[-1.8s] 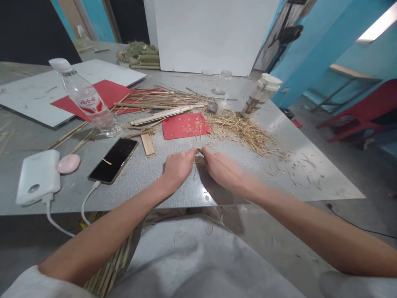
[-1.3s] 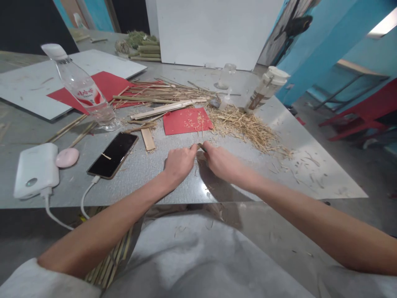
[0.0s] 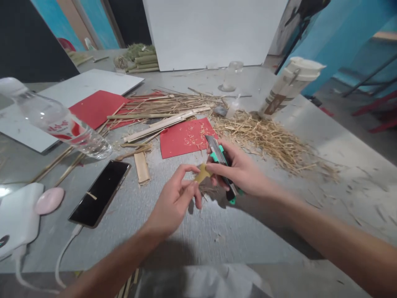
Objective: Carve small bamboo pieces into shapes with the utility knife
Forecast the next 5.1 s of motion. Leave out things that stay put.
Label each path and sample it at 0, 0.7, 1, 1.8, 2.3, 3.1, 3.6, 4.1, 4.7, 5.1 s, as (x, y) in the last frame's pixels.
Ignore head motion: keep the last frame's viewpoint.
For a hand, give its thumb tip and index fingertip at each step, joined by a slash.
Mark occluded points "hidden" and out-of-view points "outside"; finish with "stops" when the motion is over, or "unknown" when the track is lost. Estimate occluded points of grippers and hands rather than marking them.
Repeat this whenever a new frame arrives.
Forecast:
carved bamboo piece: (201, 175) (205, 183) (206, 183) (198, 194) (198, 180) (201, 191) (203, 191) (210, 180) (200, 175) (200, 174)
green and black utility knife: (222, 167) (226, 170) (227, 168) (234, 162) (223, 177) (230, 171) (231, 171) (238, 163) (221, 172) (223, 168)
left hand: (199, 180)/(200, 178) (209, 188)/(206, 186) (207, 185)/(205, 186) (200, 179)/(204, 193) (199, 175)/(202, 192) (210, 186)/(205, 193) (213, 188)/(206, 196) (211, 187)/(212, 197) (201, 175)/(200, 189) (201, 175)/(200, 190)
right hand: (204, 166)/(207, 156) (211, 163)/(213, 157) (213, 164)/(215, 157) (218, 166)/(217, 167) (213, 179)/(214, 183) (211, 173)/(212, 174) (211, 174)/(214, 175) (219, 156)/(225, 167) (217, 174)/(214, 174) (218, 170)/(217, 170)

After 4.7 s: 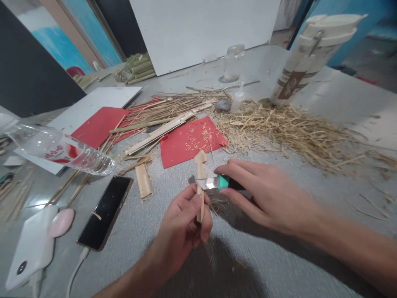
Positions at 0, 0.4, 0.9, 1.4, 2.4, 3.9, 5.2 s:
carved bamboo piece: (201, 188) (200, 187) (199, 188) (201, 190) (201, 191) (199, 211) (196, 212)
green and black utility knife: (227, 182) (228, 178) (227, 182) (231, 179) (229, 180) (230, 190) (228, 193)
left hand: (202, 189)/(204, 205) (201, 189)/(204, 207) (201, 190)/(204, 206) (202, 194)/(205, 211) (204, 197)/(205, 211) (199, 218)/(204, 243) (192, 218)/(205, 242)
right hand: (221, 187)/(219, 185) (222, 182)/(223, 179) (221, 186)/(219, 181) (223, 183)/(221, 178) (225, 181)/(224, 176) (223, 194)/(218, 185) (218, 199)/(216, 185)

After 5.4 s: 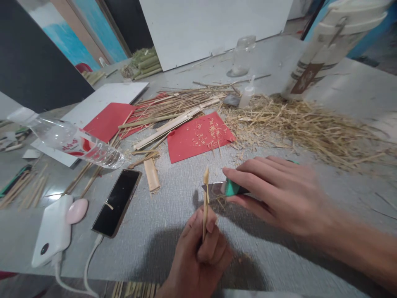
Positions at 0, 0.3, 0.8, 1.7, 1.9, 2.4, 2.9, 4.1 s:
carved bamboo piece: (205, 205) (207, 207) (207, 209) (208, 211) (214, 213) (223, 221) (211, 208) (202, 177)
green and black utility knife: (238, 188) (240, 189) (250, 186) (238, 190) (256, 209) (258, 174) (260, 187) (260, 177)
left hand: (202, 211)/(214, 233) (204, 212)/(215, 234) (206, 217)/(216, 241) (206, 217)/(218, 241) (210, 219)/(220, 242) (218, 221)/(239, 220) (195, 211)/(222, 197) (228, 181)/(221, 174)
right hand: (229, 192)/(226, 178) (231, 195)/(226, 179) (239, 170)/(241, 201) (231, 190)/(248, 209) (233, 195)/(245, 224) (230, 185)/(237, 190) (227, 183)/(256, 202) (239, 171)/(238, 177)

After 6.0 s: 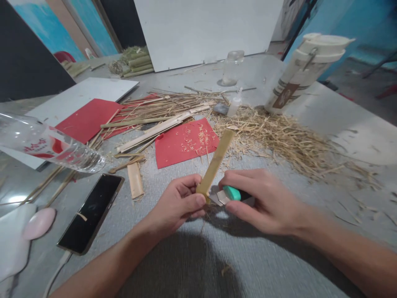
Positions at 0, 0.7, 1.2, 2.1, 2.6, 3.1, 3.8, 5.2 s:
carved bamboo piece: (215, 165) (217, 164) (212, 166) (216, 166) (213, 167) (216, 168) (212, 165) (210, 158)
green and black utility knife: (236, 195) (233, 192) (232, 192) (234, 193) (232, 194) (235, 196) (234, 191) (235, 183)
left hand: (211, 198)/(202, 198) (209, 186)/(203, 197) (210, 190)/(207, 198) (208, 189)/(210, 198) (211, 194)/(213, 200) (206, 191)/(213, 204) (209, 192)/(214, 195) (206, 183)/(196, 199)
right hand: (220, 203)/(230, 203) (218, 198)/(226, 199) (215, 200)/(230, 205) (216, 202)/(222, 203) (214, 203)/(226, 206) (218, 205)/(235, 207) (216, 200)/(229, 200) (218, 188)/(231, 189)

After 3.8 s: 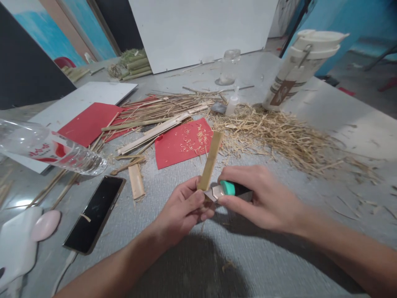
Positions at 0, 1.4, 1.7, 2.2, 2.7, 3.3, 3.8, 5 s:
carved bamboo piece: (210, 164) (207, 157) (198, 151) (208, 180) (199, 180) (202, 181) (201, 181) (216, 160)
green and black utility knife: (232, 189) (232, 181) (243, 177) (260, 163) (255, 169) (258, 174) (256, 172) (255, 167)
left hand: (206, 190)/(212, 194) (204, 181)/(195, 198) (196, 171)/(188, 188) (192, 187)/(184, 198) (169, 159)/(186, 182) (179, 163)/(192, 178) (176, 161)/(193, 178) (180, 155)/(166, 128)
right hand: (214, 198)/(227, 198) (216, 187)/(229, 187) (225, 184)/(238, 186) (233, 164)/(230, 165) (226, 177)/(226, 176) (230, 181)/(227, 177) (228, 177)/(229, 175) (238, 154)/(242, 152)

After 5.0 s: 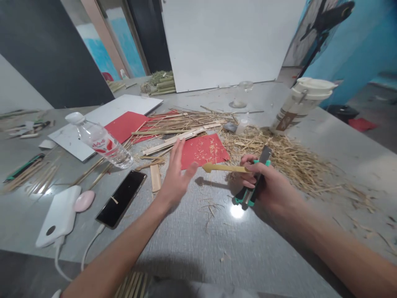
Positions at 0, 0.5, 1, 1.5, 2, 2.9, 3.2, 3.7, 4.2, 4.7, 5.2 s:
carved bamboo piece: (225, 168) (213, 183) (213, 182) (213, 182) (212, 184) (206, 186) (205, 186) (208, 173) (205, 171) (188, 158) (185, 150)
green and black utility knife: (256, 176) (250, 181) (251, 180) (252, 181) (252, 182) (245, 181) (244, 181) (250, 177) (239, 189) (225, 164) (214, 143)
left hand: (198, 159)/(188, 139) (194, 155)/(190, 153) (193, 156)/(190, 153) (191, 156)/(190, 153) (191, 159)/(192, 155) (187, 159)/(191, 159) (186, 159)/(191, 160) (179, 150)/(187, 161) (196, 153)/(195, 163) (202, 139)/(193, 146) (186, 141)/(181, 142)
right hand: (242, 165)/(246, 164) (231, 177)/(234, 177) (231, 177)/(236, 177) (232, 178)/(236, 177) (230, 180)/(235, 179) (223, 183)/(230, 189) (224, 183)/(230, 189) (228, 179)/(232, 182) (221, 191)/(225, 196) (212, 169)/(217, 171) (202, 142)/(206, 147)

